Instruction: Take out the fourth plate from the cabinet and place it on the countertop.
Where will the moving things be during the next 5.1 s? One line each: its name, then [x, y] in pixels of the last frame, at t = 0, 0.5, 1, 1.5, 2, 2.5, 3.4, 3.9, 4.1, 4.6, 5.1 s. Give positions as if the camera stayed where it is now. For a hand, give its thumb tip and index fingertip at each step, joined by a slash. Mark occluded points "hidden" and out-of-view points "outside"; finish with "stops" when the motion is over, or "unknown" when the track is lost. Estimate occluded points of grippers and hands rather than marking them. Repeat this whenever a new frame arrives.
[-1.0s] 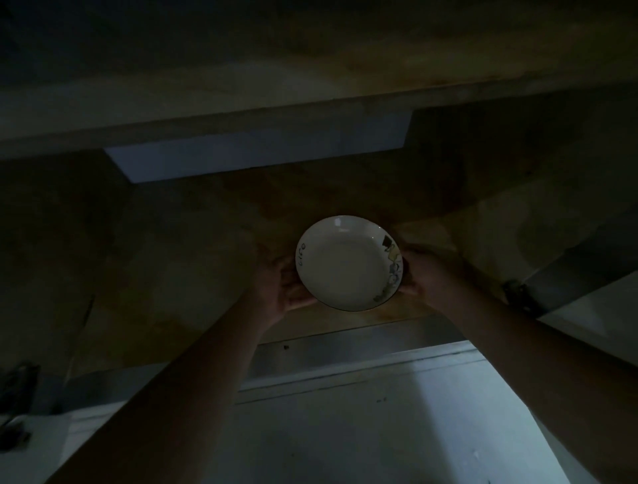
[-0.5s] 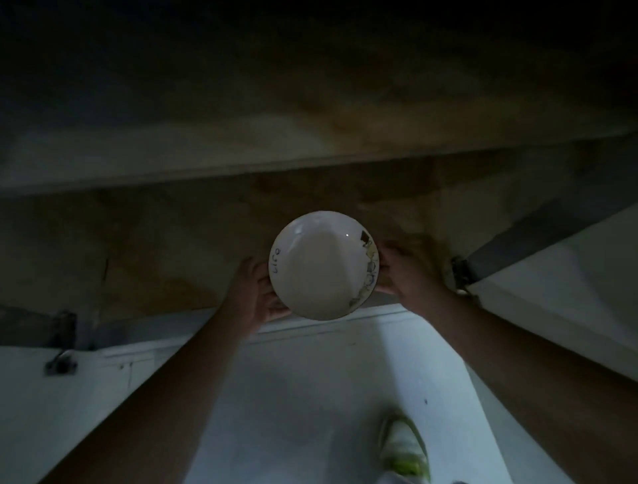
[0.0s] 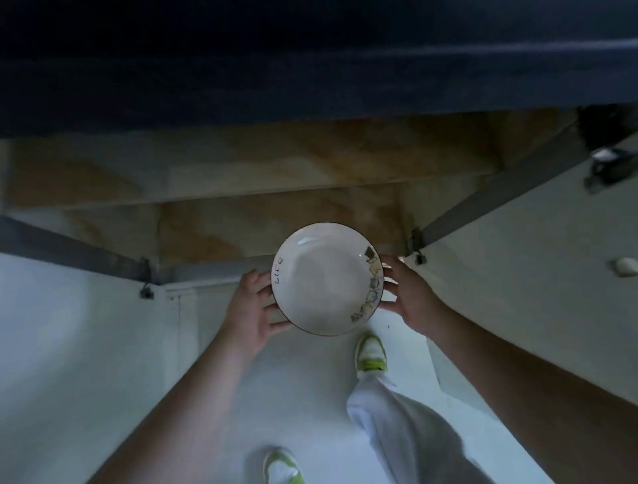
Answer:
white plate with cartoon rim: [327, 278] [258, 437] hidden hidden hidden hidden hidden hidden hidden hidden outside
left hand: [259, 274]/[284, 276] [96, 437]/[162, 413] unknown
right hand: [384, 254]/[368, 260] [377, 383]/[347, 390] unknown

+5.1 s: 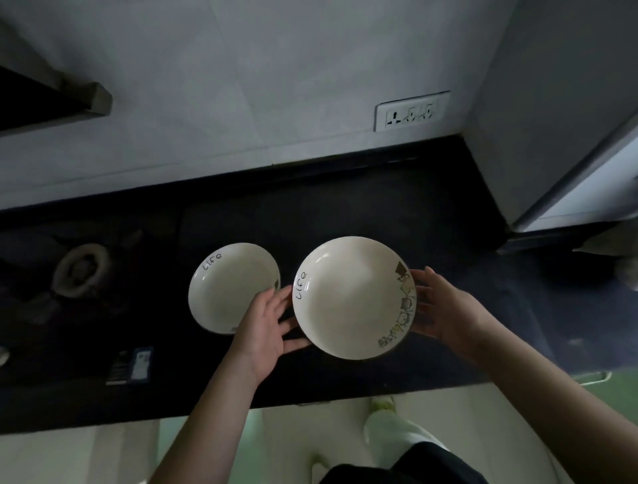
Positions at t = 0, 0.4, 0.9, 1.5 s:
white plate with cartoon rim: [354, 297] [364, 279] [374, 276] [377, 279]
left hand: [272, 289]/[295, 285] [300, 273]/[315, 271] [314, 268]/[329, 268] [315, 270]/[326, 272]
right hand: [422, 272]/[401, 280] [419, 253]/[403, 261] [426, 253]/[412, 261] [431, 256]/[415, 263]

